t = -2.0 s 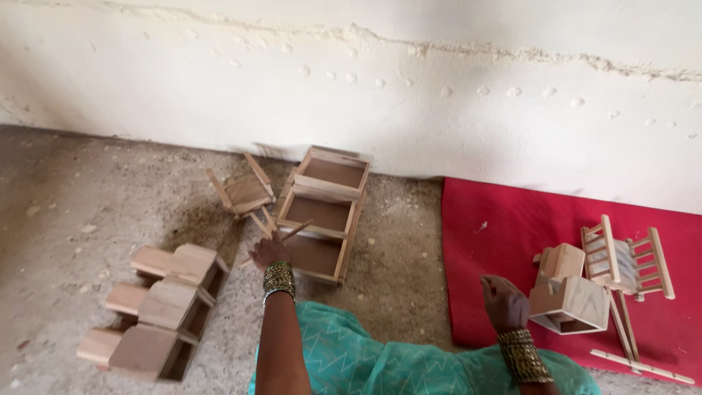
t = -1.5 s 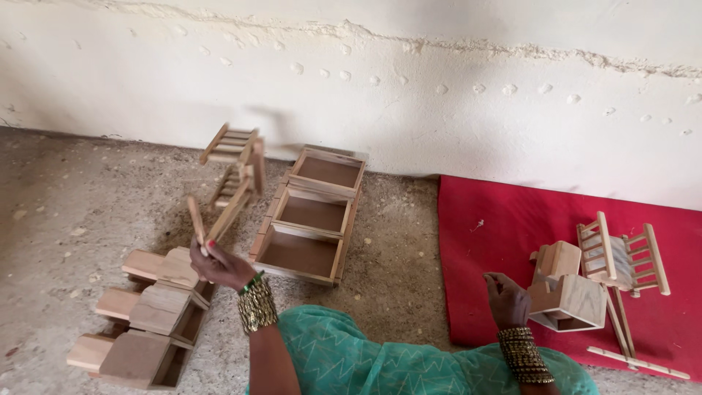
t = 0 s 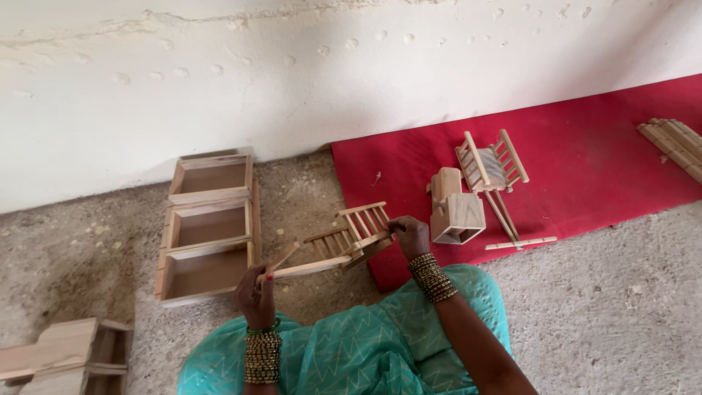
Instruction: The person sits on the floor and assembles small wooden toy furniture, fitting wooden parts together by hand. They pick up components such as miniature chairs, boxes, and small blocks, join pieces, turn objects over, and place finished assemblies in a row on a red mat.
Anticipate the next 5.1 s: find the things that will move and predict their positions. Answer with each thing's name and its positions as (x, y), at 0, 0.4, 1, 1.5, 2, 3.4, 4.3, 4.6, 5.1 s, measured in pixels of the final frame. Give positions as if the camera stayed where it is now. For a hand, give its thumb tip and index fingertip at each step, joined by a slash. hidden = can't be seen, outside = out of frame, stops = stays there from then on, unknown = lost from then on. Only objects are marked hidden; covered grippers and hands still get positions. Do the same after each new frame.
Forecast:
wooden toy bullock cart with railed sides: (342, 244) (342, 242) (345, 242) (345, 260) (328, 226) (371, 236) (364, 231) stops
left hand: (267, 271)/(264, 266) (266, 271)/(263, 264) (247, 258)/(235, 244) (259, 253)/(245, 234) (269, 261)/(247, 227) (307, 273)/(294, 240) (301, 273)/(287, 241) (299, 273)/(282, 241) (296, 274)/(278, 244)
right hand: (392, 226)/(389, 222) (376, 232)/(375, 227) (380, 239)/(377, 240) (401, 234)/(397, 228) (385, 228)/(381, 224) (393, 220)/(398, 218) (362, 239)/(363, 234) (380, 234)/(384, 233) (374, 246)/(376, 240)

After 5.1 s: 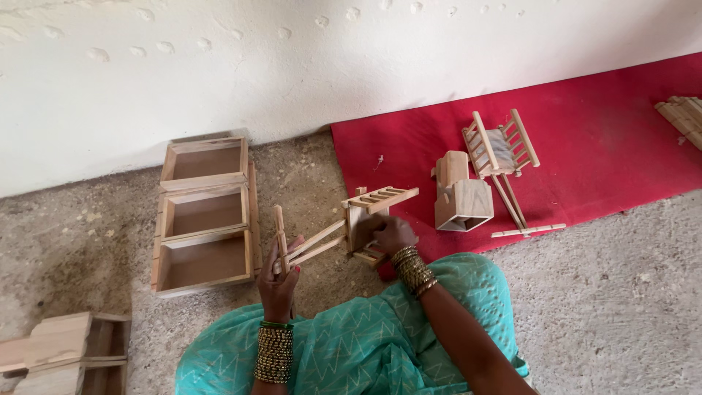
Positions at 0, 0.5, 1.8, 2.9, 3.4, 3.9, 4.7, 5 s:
wooden toy bullock cart with railed sides: (364, 224) (373, 226) (361, 228) (530, 106) (603, 101) (582, 115) (540, 150) (540, 150)
left hand: (296, 267)/(277, 236) (296, 267)/(277, 235) (342, 270)/(335, 256) (337, 271)/(337, 246) (325, 274)/(327, 250) (321, 262)/(316, 247) (218, 281)/(197, 267) (102, 367)/(22, 372)
right hand: (377, 233)/(378, 227) (397, 201)/(398, 198) (393, 299)/(384, 307) (551, 193)/(535, 198) (608, 166)/(597, 172) (587, 182)/(575, 197) (562, 200)/(574, 214) unknown

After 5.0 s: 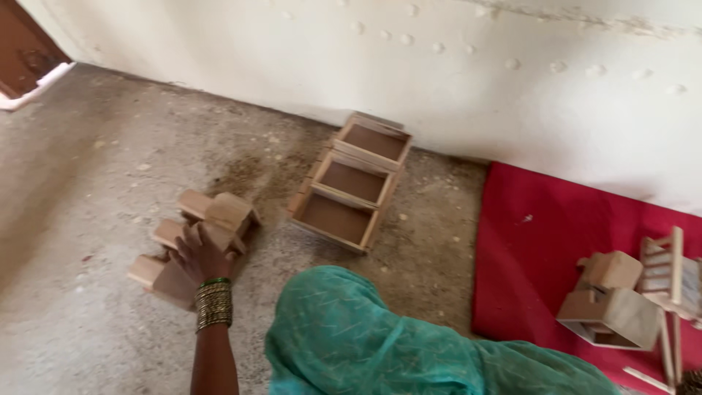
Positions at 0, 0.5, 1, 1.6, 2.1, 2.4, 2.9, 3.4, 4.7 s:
wooden toy truck cab with hood: (197, 239) (196, 239) (138, 204) (440, 239) (460, 267) stops
left hand: (236, 247)/(200, 218) (236, 239)/(186, 221) (191, 193)/(118, 171) (436, 275)/(453, 228) (452, 312)/(455, 249) (456, 315)/(443, 247) (455, 311)/(445, 254) stops

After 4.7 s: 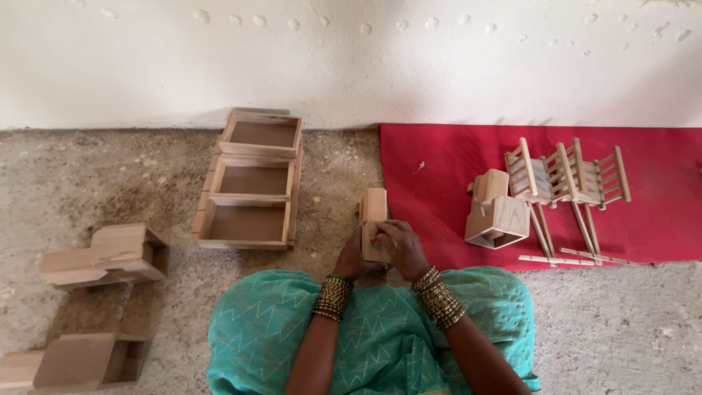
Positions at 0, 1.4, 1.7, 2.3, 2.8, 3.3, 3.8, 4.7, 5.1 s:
left hand: (387, 265)/(364, 219) (388, 265)/(364, 216) (386, 266)/(363, 218) (386, 263)/(365, 218) (386, 266)/(365, 219) (389, 264)/(358, 214) (386, 265)/(359, 214) (374, 263)/(356, 242) (390, 264)/(368, 230)
right hand: (380, 238)/(379, 223) (379, 256)/(373, 253) (372, 243)/(363, 239) (378, 253)/(373, 250) (399, 242)/(395, 239) (404, 240)/(403, 235) (400, 247)/(402, 243) (383, 237)/(384, 228) (396, 249)/(395, 241)

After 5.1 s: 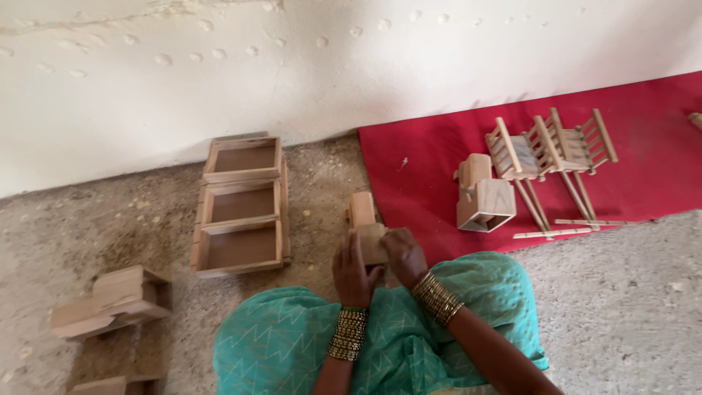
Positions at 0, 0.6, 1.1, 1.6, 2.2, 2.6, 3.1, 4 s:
wooden toy truck cab with hood: (366, 229) (356, 226) (354, 231) (355, 231) (354, 230) (353, 231) (350, 234) (359, 222)
left hand: (383, 265)/(355, 235) (372, 252)/(330, 223) (375, 258)/(333, 230) (378, 259)/(333, 229) (377, 259)/(332, 230) (378, 260)/(331, 230) (367, 258)/(313, 246) (364, 257)/(371, 240)
right hand: (386, 249)/(383, 242) (390, 232)/(388, 227) (377, 244)/(375, 240) (380, 230)/(377, 229) (376, 253)/(371, 237) (381, 238)/(376, 235) (383, 234)/(381, 232) (387, 216)/(383, 210)

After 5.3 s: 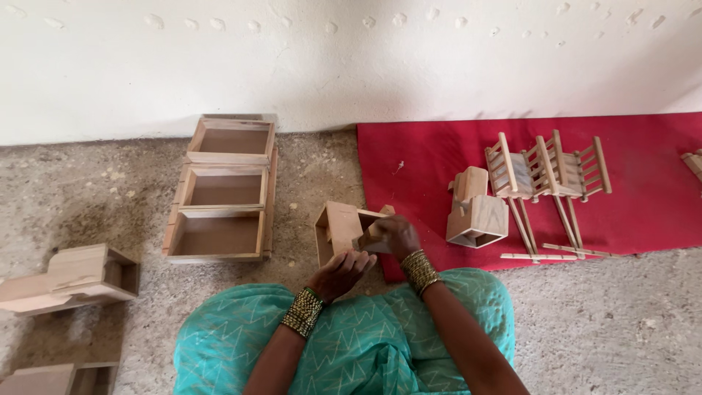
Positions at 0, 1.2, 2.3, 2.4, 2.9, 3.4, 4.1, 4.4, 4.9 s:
wooden toy truck cab with hood: (351, 232) (355, 239) (345, 232) (345, 232) (334, 223) (317, 221) (322, 219) (331, 224) (365, 194)
left hand: (359, 270)/(371, 254) (350, 259)/(329, 216) (337, 244)/(312, 206) (337, 244)/(311, 207) (322, 232)/(293, 206) (301, 230)/(272, 211) (315, 231)/(279, 208) (330, 234)/(294, 200) (377, 200)/(351, 164)
right hand: (384, 228)/(378, 221) (380, 225)/(375, 218) (373, 213)/(365, 210) (383, 203)/(377, 200) (389, 209)/(383, 203) (354, 226)/(348, 221) (367, 251)/(369, 251) (382, 242)/(383, 244) (401, 247)/(400, 248)

